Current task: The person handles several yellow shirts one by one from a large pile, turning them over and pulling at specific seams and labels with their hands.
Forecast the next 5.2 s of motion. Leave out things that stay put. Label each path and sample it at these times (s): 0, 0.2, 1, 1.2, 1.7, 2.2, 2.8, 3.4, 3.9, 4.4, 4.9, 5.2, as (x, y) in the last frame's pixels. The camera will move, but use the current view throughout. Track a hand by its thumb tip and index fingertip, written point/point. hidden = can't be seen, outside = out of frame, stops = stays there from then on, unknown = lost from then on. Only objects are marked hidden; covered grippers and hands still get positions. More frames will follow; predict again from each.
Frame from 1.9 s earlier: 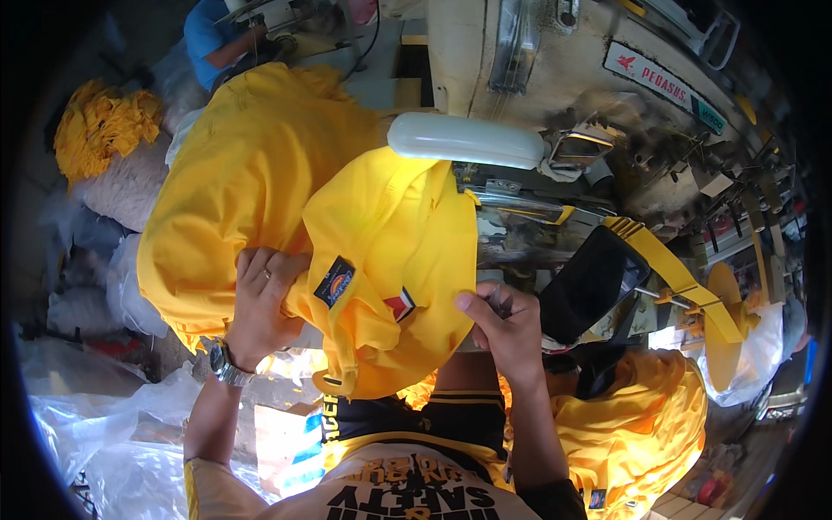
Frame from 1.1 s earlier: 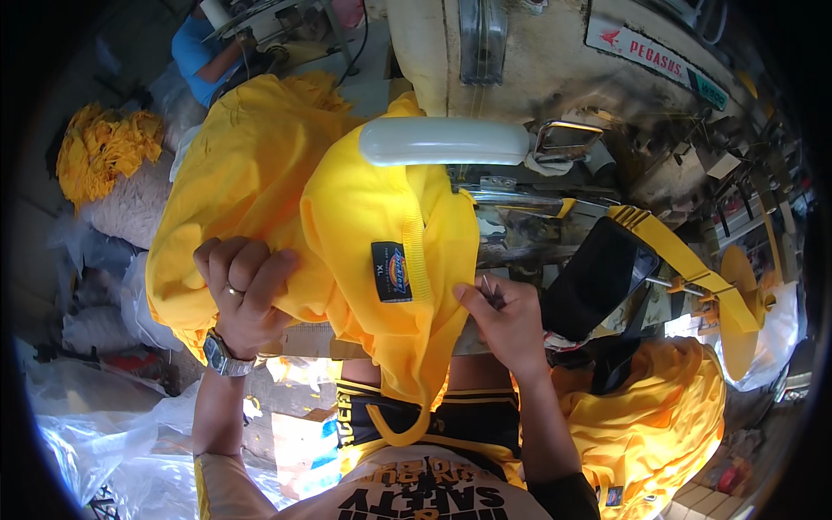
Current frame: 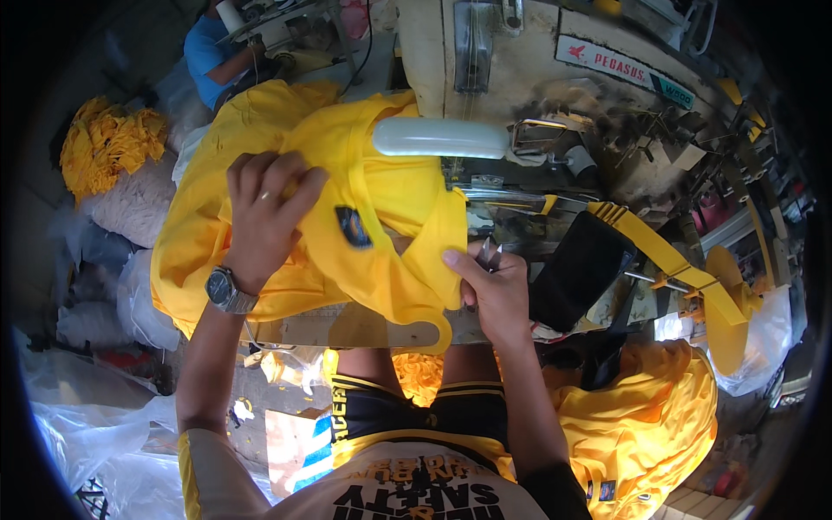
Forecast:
yellow Dickies shirt: (364, 214) (364, 205) (353, 204) (341, 192) (327, 196) (297, 215) (406, 380) (284, 299) (282, 301) (211, 347) (214, 345) (192, 330)
small metal thread snips: (487, 257) (490, 261) (500, 272) (489, 278) hidden hidden hidden hidden hidden hidden hidden hidden
left hand: (295, 211)/(319, 174) (344, 247)/(377, 206) (421, 261)/(446, 245) (421, 238)/(445, 223) (409, 192)/(424, 171) (368, 232)/(380, 203) (423, 444)/(501, 364) (326, 366)/(304, 359) (348, 377)/(336, 388) (79, 396)/(84, 397) (45, 378)/(45, 379) (120, 37)/(120, 34)
right hand: (449, 254)/(449, 265) (452, 258)/(450, 263) (464, 259)/(469, 235) (458, 255)/(464, 219) (437, 276)/(441, 214) (467, 270)/(483, 255) (435, 395)/(416, 371) (368, 331)/(375, 315) (287, 296)/(307, 288) (385, 253)/(395, 250) (403, 331)/(407, 322) (523, 470)/(521, 453)

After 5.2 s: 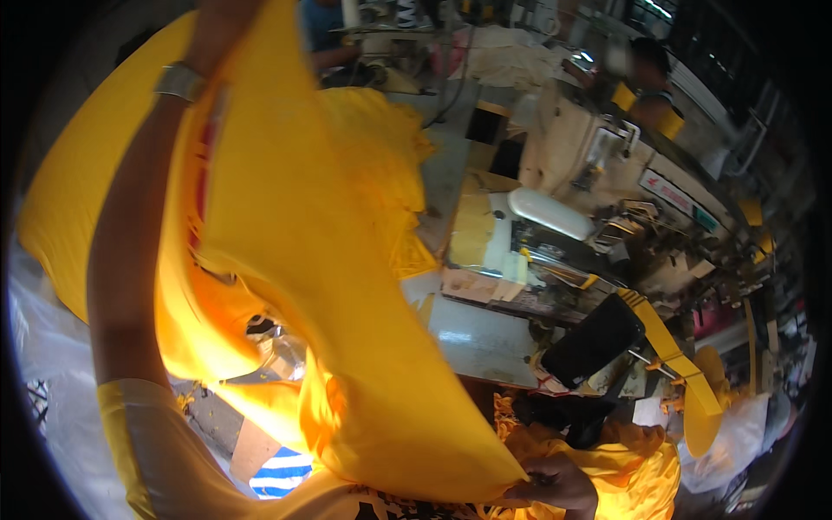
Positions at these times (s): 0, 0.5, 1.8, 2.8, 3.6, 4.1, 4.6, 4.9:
yellow Dickies shirt: (299, 286) (405, 323) (463, 328) (443, 306) (468, 299) (450, 313) stops
small metal thread snips: hidden (492, 323) hidden (536, 343) (542, 329) (546, 325) stops
left hand: outside (480, 221)/(485, 211) (485, 277)/(516, 265) (371, 351)/(382, 346) (430, 173)/(438, 165) (460, 342)/(448, 324) (467, 268)/(463, 256) (449, 322)/(445, 288)
right hand: (508, 500)/(510, 485) (474, 315)/(486, 307) (501, 377)/(503, 392) (512, 325)/(509, 338) (509, 316)/(513, 315) (505, 315)/(513, 318) (513, 314)/(518, 318) (515, 313)/(518, 316)

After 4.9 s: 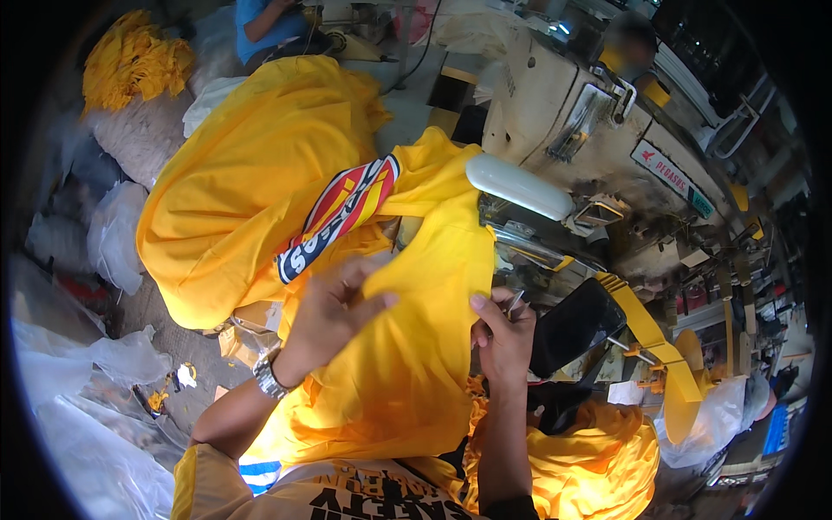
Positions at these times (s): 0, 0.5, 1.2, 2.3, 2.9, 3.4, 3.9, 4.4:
yellow Dickies shirt: (403, 292) (397, 274) (390, 270) (373, 231) (359, 220) (355, 208) (353, 241) (361, 250)
small metal thread snips: (515, 303) (510, 305) (498, 320) (500, 300) (478, 292) (466, 326) hidden hidden
left hand: (401, 310)/(395, 271) (377, 320)/(376, 270) (318, 314)/(297, 284) (440, 308)/(463, 286) (465, 262)/(470, 243) (453, 202)/(455, 181) (434, 280)/(421, 288) (455, 313)/(454, 305)
right hand: (476, 296)/(480, 299) (473, 299)/(476, 298) (463, 314)/(464, 315) (475, 293)/(494, 280) (470, 282)/(495, 244) (448, 329)/(468, 292) (468, 230)/(479, 231) (477, 259)/(488, 244)

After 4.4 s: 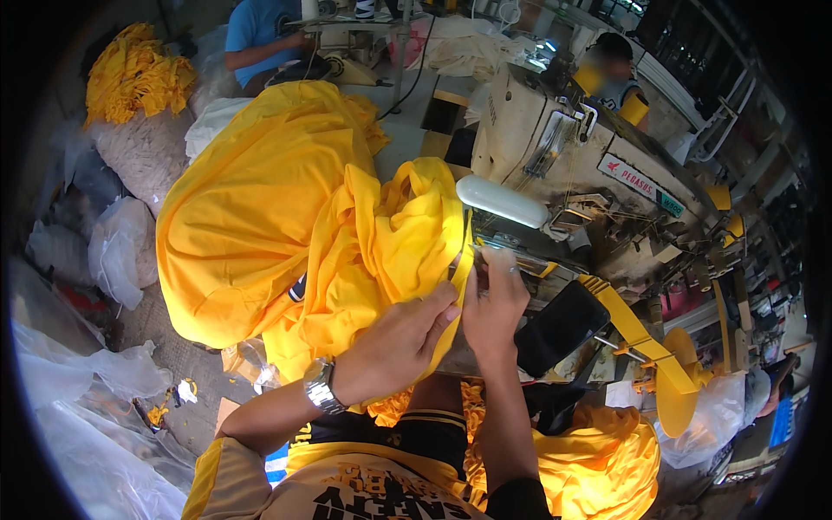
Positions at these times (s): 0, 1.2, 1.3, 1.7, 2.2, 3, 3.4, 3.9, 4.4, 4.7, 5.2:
yellow Dickies shirt: (364, 260) (423, 385) (476, 395) (374, 421) (370, 394) (325, 266) (292, 287) (314, 263) (375, 270) (380, 269) (393, 277)
small metal thread snips: hidden hidden hidden hidden hidden hidden (402, 382) (387, 353) (481, 333) (495, 339) (497, 327)
left hand: (450, 314)/(449, 307) (383, 336)/(393, 298) (413, 292)/(414, 258) outside/(532, 503) (476, 480)/(481, 478) (283, 467)/(283, 458) (286, 326)/(298, 313) (359, 302)/(359, 294) (456, 259)/(465, 242) (450, 282)/(463, 257) (437, 257)/(450, 240)
right hand: (468, 267)/(478, 253) (572, 467)/(580, 437) (636, 484)/(646, 458) (528, 445)/(539, 415) (488, 455)/(499, 420) (288, 338)/(247, 304) (393, 382)/(396, 368) (364, 352)/(367, 342) (452, 321)/(449, 329) (462, 330)/(458, 341) (470, 313)/(467, 333)

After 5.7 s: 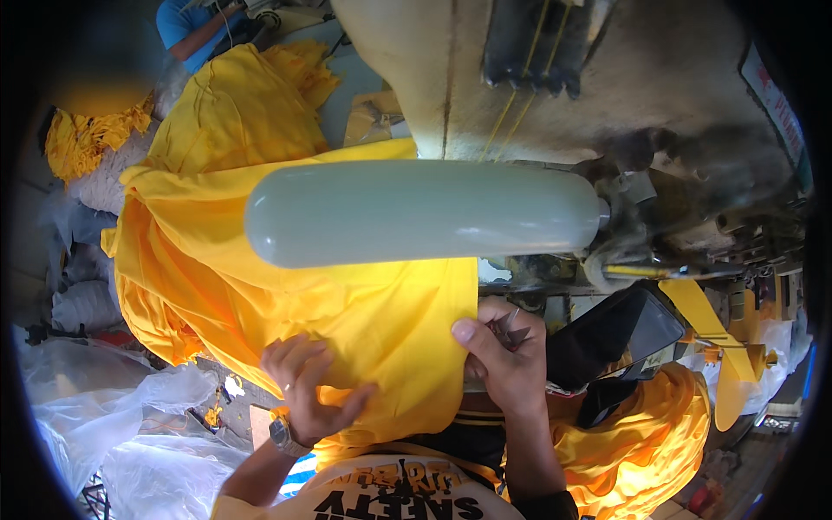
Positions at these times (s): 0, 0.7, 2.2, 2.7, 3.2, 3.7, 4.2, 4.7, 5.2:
yellow Dickies shirt: (345, 299) (346, 281) (312, 222) (318, 233) (334, 240) (357, 297) (360, 277) (334, 288) (346, 271)
left hand: (346, 372)/(331, 366) (299, 365)/(293, 348) (278, 52)/(272, 38) (416, 276)/(455, 257) (365, 303)/(343, 294) (302, 366)/(285, 353) (332, 347)/(282, 317) (173, 295)/(160, 283) (347, 244)/(340, 183)
right hand: (457, 318)/(463, 342) (458, 318)/(469, 337) (443, 314)/(450, 312) (467, 298)/(495, 268) (449, 303)/(458, 308) (451, 332)/(457, 324) (450, 320)/(463, 313) (454, 332)/(461, 324) (458, 313)/(458, 308)

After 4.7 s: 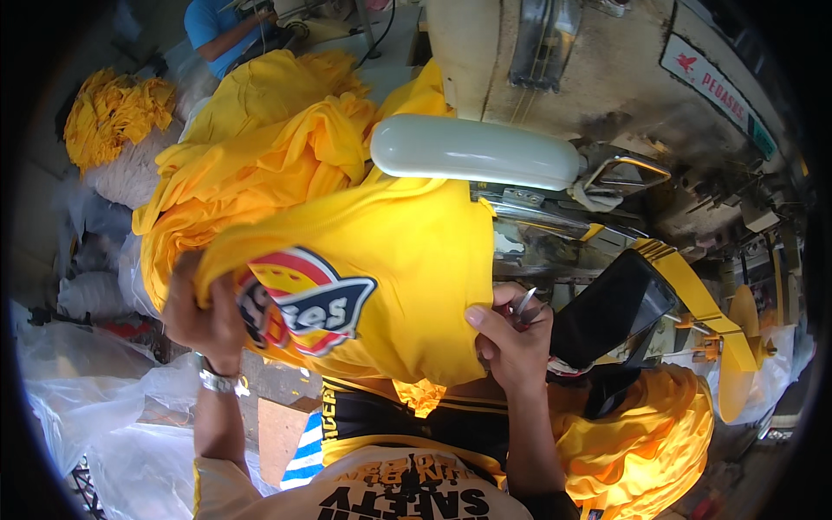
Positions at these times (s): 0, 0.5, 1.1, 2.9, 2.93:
yellow Dickies shirt: (364, 266) (375, 252) (326, 238) (267, 269) (268, 275)
small metal thread snips: (523, 307) (515, 312) (523, 293) (393, 315) (385, 313)
left hand: (209, 264)/(198, 251) (380, 224)/(381, 168) (433, 274)/(456, 254) (189, 199)/(173, 184) (245, 204)/(226, 193)
right hand: (471, 308)/(477, 302) (474, 292)/(474, 289) (480, 266)/(501, 247) (371, 322)/(388, 297) (370, 325)/(389, 300)

